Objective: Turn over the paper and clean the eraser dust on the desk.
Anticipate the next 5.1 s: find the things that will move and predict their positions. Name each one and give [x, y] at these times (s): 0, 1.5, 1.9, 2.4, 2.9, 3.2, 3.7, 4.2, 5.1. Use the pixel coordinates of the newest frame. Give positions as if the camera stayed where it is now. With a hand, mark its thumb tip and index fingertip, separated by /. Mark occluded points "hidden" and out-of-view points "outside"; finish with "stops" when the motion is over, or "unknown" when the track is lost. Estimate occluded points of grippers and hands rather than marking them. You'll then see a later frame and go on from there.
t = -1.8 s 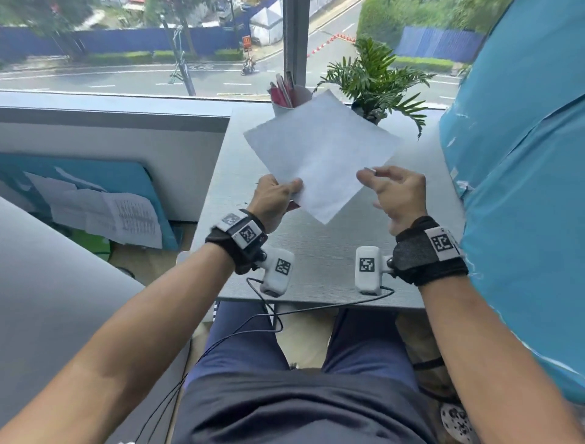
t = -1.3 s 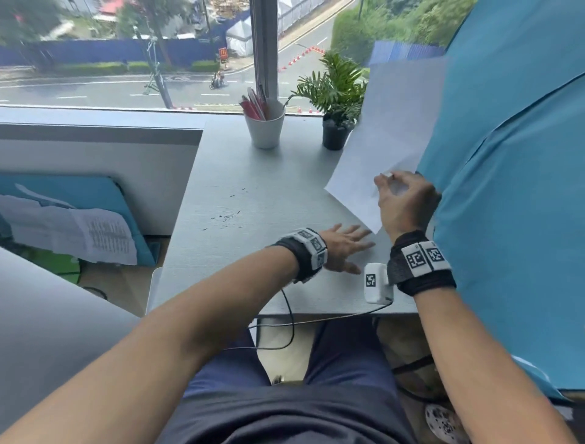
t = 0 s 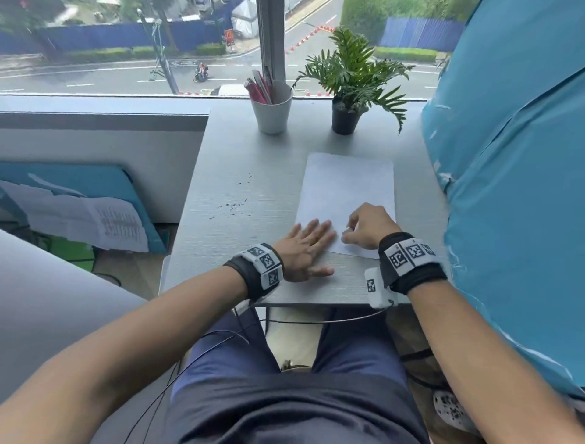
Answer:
white paper sheet: [347, 200] [333, 222] [325, 225] [326, 225] [323, 228] [331, 228] stops
small white eraser: [347, 230] [342, 220] [341, 222] [348, 220] [341, 210] [329, 199] [318, 199] [342, 199] [357, 209]
left hand: [332, 273]/[335, 231] [332, 251]/[333, 217] [302, 240]/[308, 195] [318, 232]/[316, 198] [298, 239]/[308, 187] [310, 249]/[327, 200] [310, 250]/[324, 199] [309, 252]/[326, 201] [342, 262]/[347, 221]
right hand: [348, 235]/[353, 235] [340, 235]/[342, 230] [342, 233]/[341, 230] [349, 227]/[347, 226] [340, 217]/[338, 213] [330, 209]/[335, 209] [329, 209]/[334, 215] [348, 206]/[352, 207] [349, 218]/[358, 215]

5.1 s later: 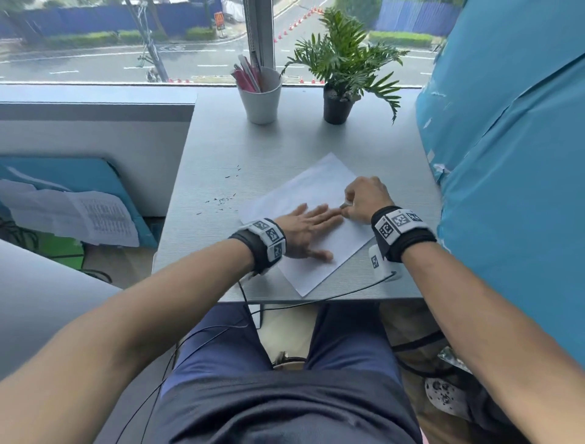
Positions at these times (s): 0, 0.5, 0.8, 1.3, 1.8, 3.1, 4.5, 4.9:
white paper sheet: [316, 220] [318, 220] [315, 206] [317, 209] [321, 212] [356, 209] stops
small white eraser: [345, 207] [338, 196] [334, 188] stops
left hand: [333, 257]/[339, 214] [310, 263]/[329, 218] [327, 245]/[323, 203] [301, 247]/[297, 207] [269, 230]/[253, 197] [309, 251]/[309, 213] [293, 222]/[291, 186] [258, 215]/[245, 182]
right hand: [341, 211]/[350, 209] [338, 212]/[343, 189] [331, 233]/[342, 211] [341, 234]/[344, 210] [357, 235]/[350, 208] [359, 266]/[363, 241] [362, 263]/[371, 239] [362, 261]/[371, 239]

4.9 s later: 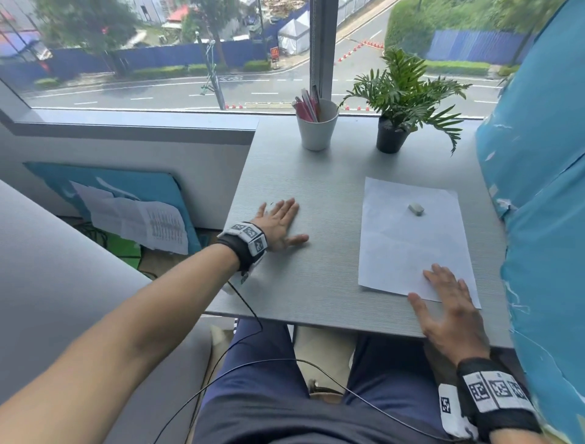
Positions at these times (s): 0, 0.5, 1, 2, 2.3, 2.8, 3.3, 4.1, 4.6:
left hand: [307, 237]/[297, 204] [317, 332]/[340, 286] [334, 297]/[343, 248] [302, 317]/[321, 271] [320, 334]/[343, 280] [301, 273]/[305, 225] [298, 268]/[299, 221] [260, 309]/[284, 267] [306, 295]/[328, 256]
right hand: [413, 295]/[423, 273] [412, 295]/[424, 274] [424, 291]/[429, 277] [445, 324]/[454, 328] [440, 319]/[455, 327] [440, 320]/[455, 331] [440, 321]/[456, 333] [440, 322]/[456, 334] [437, 317]/[457, 334]

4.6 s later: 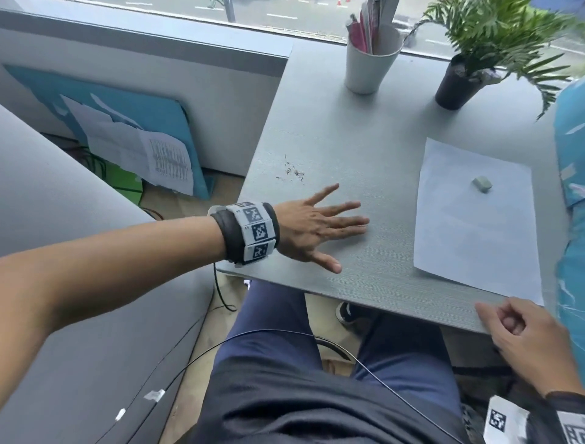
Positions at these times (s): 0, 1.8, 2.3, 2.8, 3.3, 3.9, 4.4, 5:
small white trash bin: [216, 224] [216, 224] hidden hidden hidden [231, 172] [230, 183] [226, 183]
dark eraser dust: [292, 170] [292, 170] [292, 170] [292, 170] [292, 170] [292, 170] [292, 170] [285, 158]

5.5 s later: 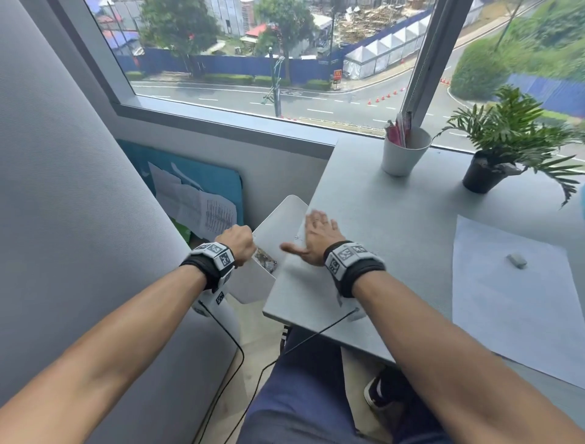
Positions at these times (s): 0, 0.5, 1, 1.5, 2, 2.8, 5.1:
small white trash bin: [272, 244] [269, 245] [273, 242] [259, 274] [254, 277] [263, 255] hidden
left hand: [244, 244]/[245, 249] [241, 251]/[243, 258] [239, 256]/[238, 265] [231, 268]/[233, 279] [219, 274]/[219, 287] [230, 254]/[232, 267] unknown
right hand: [281, 244]/[311, 213] [257, 271]/[280, 233] [219, 306]/[248, 257] [305, 275]/[360, 251] [297, 256]/[340, 231] [286, 240]/[328, 214] unknown

